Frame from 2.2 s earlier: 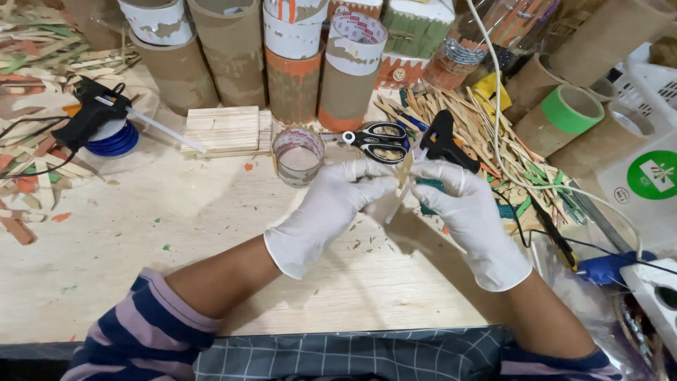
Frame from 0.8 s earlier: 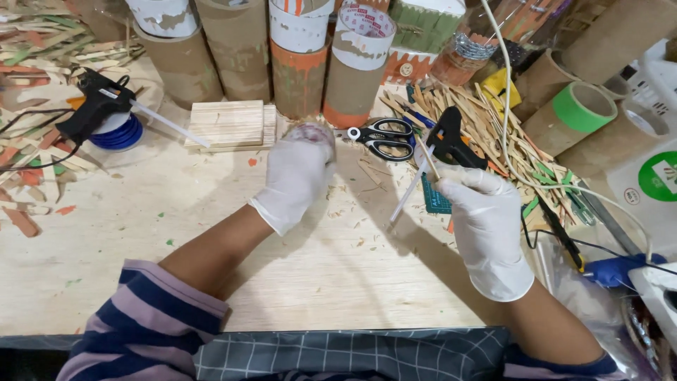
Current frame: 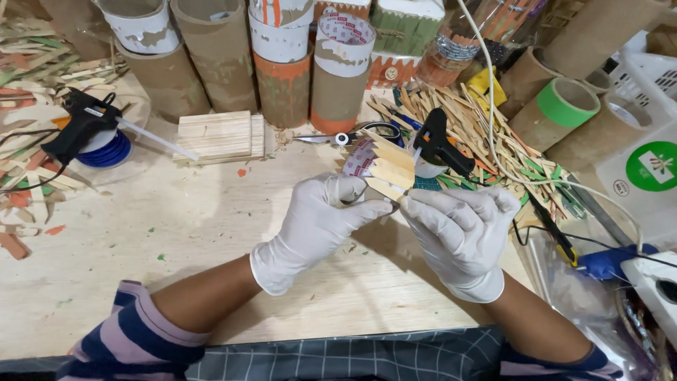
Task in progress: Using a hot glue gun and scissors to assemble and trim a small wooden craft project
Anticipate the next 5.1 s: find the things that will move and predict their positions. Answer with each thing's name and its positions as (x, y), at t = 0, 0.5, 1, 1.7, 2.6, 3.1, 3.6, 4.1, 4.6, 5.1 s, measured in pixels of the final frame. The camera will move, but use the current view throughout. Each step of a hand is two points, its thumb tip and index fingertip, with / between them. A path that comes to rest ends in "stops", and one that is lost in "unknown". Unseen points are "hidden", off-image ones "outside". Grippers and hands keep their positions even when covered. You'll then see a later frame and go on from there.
cardboard tape ring clad with wooden sticks: (379, 167) (386, 169) (388, 175) (389, 178) (390, 181) (390, 186) (395, 179) (370, 167) (305, 159) (288, 144)
plain pointed wooden stick: (384, 189) (383, 196) (386, 199) (387, 202) (391, 208) (392, 214) (387, 192) hidden hidden hidden
left hand: (398, 213)/(378, 212) (398, 210)/(394, 191) (392, 207)/(386, 193) (388, 209)/(379, 195) (400, 216)/(389, 204) (393, 218)/(381, 216) (404, 208)/(400, 195) (378, 205)/(346, 194) (317, 155)/(304, 150) (255, 154)/(297, 142)
right hand: (411, 206)/(404, 203) (410, 211)/(409, 211) (409, 206)/(411, 213) (431, 207)/(431, 192) (404, 217)/(418, 213) (393, 230)/(413, 224) (393, 213)/(409, 219) (384, 209)/(391, 204) (377, 222)/(382, 228) (333, 282)/(367, 279)

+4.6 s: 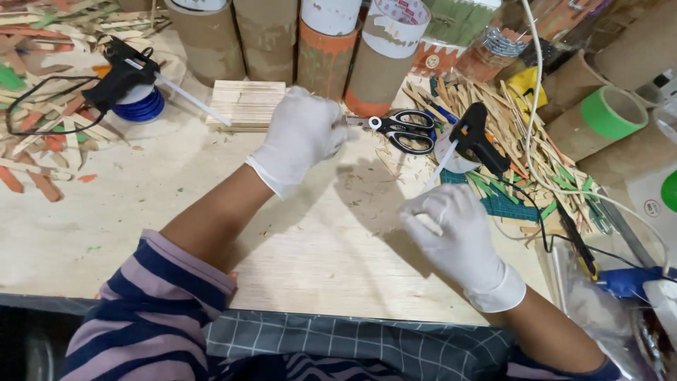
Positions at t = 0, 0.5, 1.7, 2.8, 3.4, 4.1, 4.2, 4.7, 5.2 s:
cardboard tape ring clad with wooden sticks: (334, 138) (322, 115) stops
plain pointed wooden stick: hidden hidden hidden (374, 62) (407, 103) (399, 116) stops
black hot glue gun: (476, 137) (476, 137) (476, 137) (493, 103) (469, 134) (463, 134) stops
left hand: (347, 135)/(334, 129) (290, 125)/(333, 118) (355, 103)/(365, 76) (369, 82)/(375, 60) (386, 105)/(387, 104) (390, 118)/(396, 114) stops
right hand: (406, 209)/(412, 215) (352, 263)/(386, 264) (432, 192)/(453, 203) (495, 120)/(491, 106) (458, 164)/(461, 174) (450, 157)/(453, 168) (451, 157)/(453, 168) (449, 161)/(451, 174) (451, 159)/(450, 174)

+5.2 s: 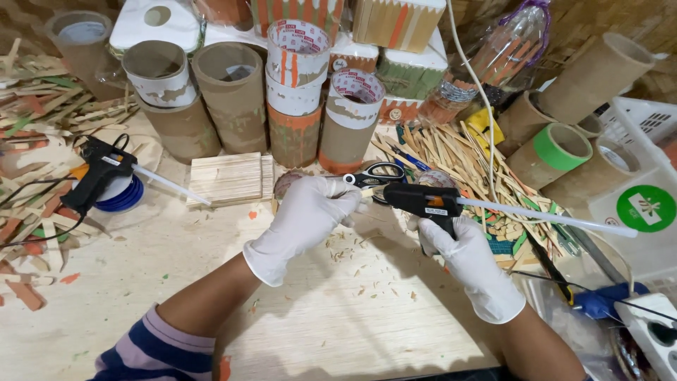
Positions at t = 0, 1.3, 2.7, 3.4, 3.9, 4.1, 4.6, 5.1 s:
cardboard tape ring clad with wooden sticks: (292, 187) (292, 187) (292, 187) (292, 187) (310, 194) (339, 194) (397, 196) (401, 200)
plain pointed wooden stick: (367, 193) hidden (386, 219) (407, 233) (422, 203) (419, 209) (391, 220) (392, 220)
black hot glue gun: (424, 201) (416, 213) (449, 187) stops
left hand: (358, 198)/(363, 192) (356, 201)/(358, 195) (371, 219)/(373, 215) (369, 230)/(361, 232) (307, 215)/(299, 207) (346, 222)/(341, 209) (397, 228)/(398, 213) (400, 238)/(396, 232)
right hand: (418, 224)/(420, 238) (416, 238)/(411, 223) (407, 237)/(406, 233) (438, 222)/(435, 238) (439, 213)/(443, 213) (427, 217)/(432, 213) (408, 233)/(406, 229) (406, 232)/(409, 235)

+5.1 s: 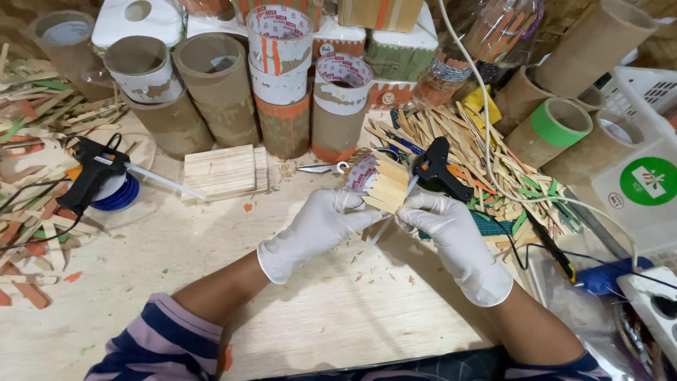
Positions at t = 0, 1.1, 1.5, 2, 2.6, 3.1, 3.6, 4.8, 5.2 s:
cardboard tape ring clad with wooden sticks: (377, 182) (379, 188) (381, 190) (380, 192) (382, 195) (380, 192) (362, 179) (292, 196) (292, 196)
left hand: (388, 221)/(385, 216) (381, 211)/(376, 217) (377, 214)/(367, 224) (377, 214)/(365, 227) (384, 210)/(378, 222) (381, 218)/(375, 225) (370, 217)/(363, 205) (285, 189)/(278, 182) (287, 187)/(303, 198)
right hand: (395, 216)/(397, 219) (389, 229)/(418, 221) (390, 229)/(421, 225) (391, 230)/(422, 228) (390, 227)/(417, 221) (391, 225)/(422, 223) (378, 222)/(404, 212) (453, 181)/(458, 183) (447, 185)/(450, 190)

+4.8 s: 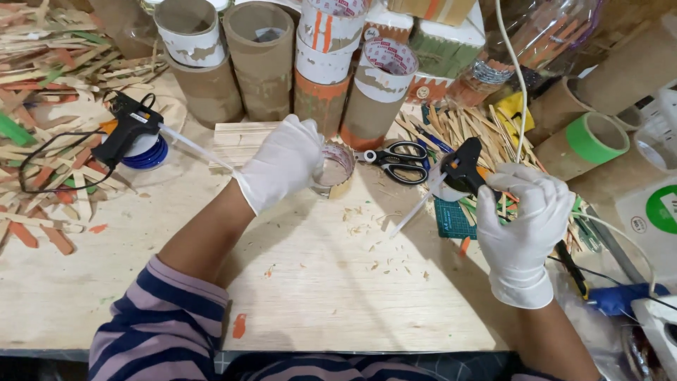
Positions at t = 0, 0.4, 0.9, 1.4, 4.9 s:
left hand: (311, 169)/(306, 162) (314, 167)/(327, 181) (328, 159)/(338, 139) (298, 136)/(298, 109) (70, 92)/(51, 74)

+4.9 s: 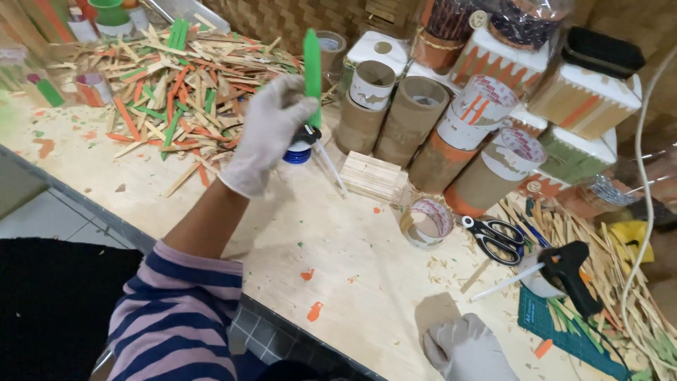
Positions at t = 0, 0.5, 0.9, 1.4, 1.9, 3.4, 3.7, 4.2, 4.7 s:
black and white scissors: (482, 232) (482, 232) (482, 232) (482, 232) (482, 232) (502, 226) (562, 239) (538, 292) (508, 308)
green pointed wooden stick: (309, 76) (487, 289) (480, 284) (455, 249) (478, 255) (457, 282) (457, 282) (457, 282) hidden
green pointed wooden stick: (317, 76) (468, 298) (457, 293) (506, 284) (458, 288) (423, 258) (429, 225) (494, 219) (503, 265)
left hand: (317, 104)/(311, 92) (458, 316)/(458, 304) (454, 315)/(456, 306) (427, 278)/(421, 270) (445, 290)/(442, 285) (426, 265)/(433, 273) (419, 234)/(433, 243) (495, 237)/(491, 228) (499, 275)/(494, 265)

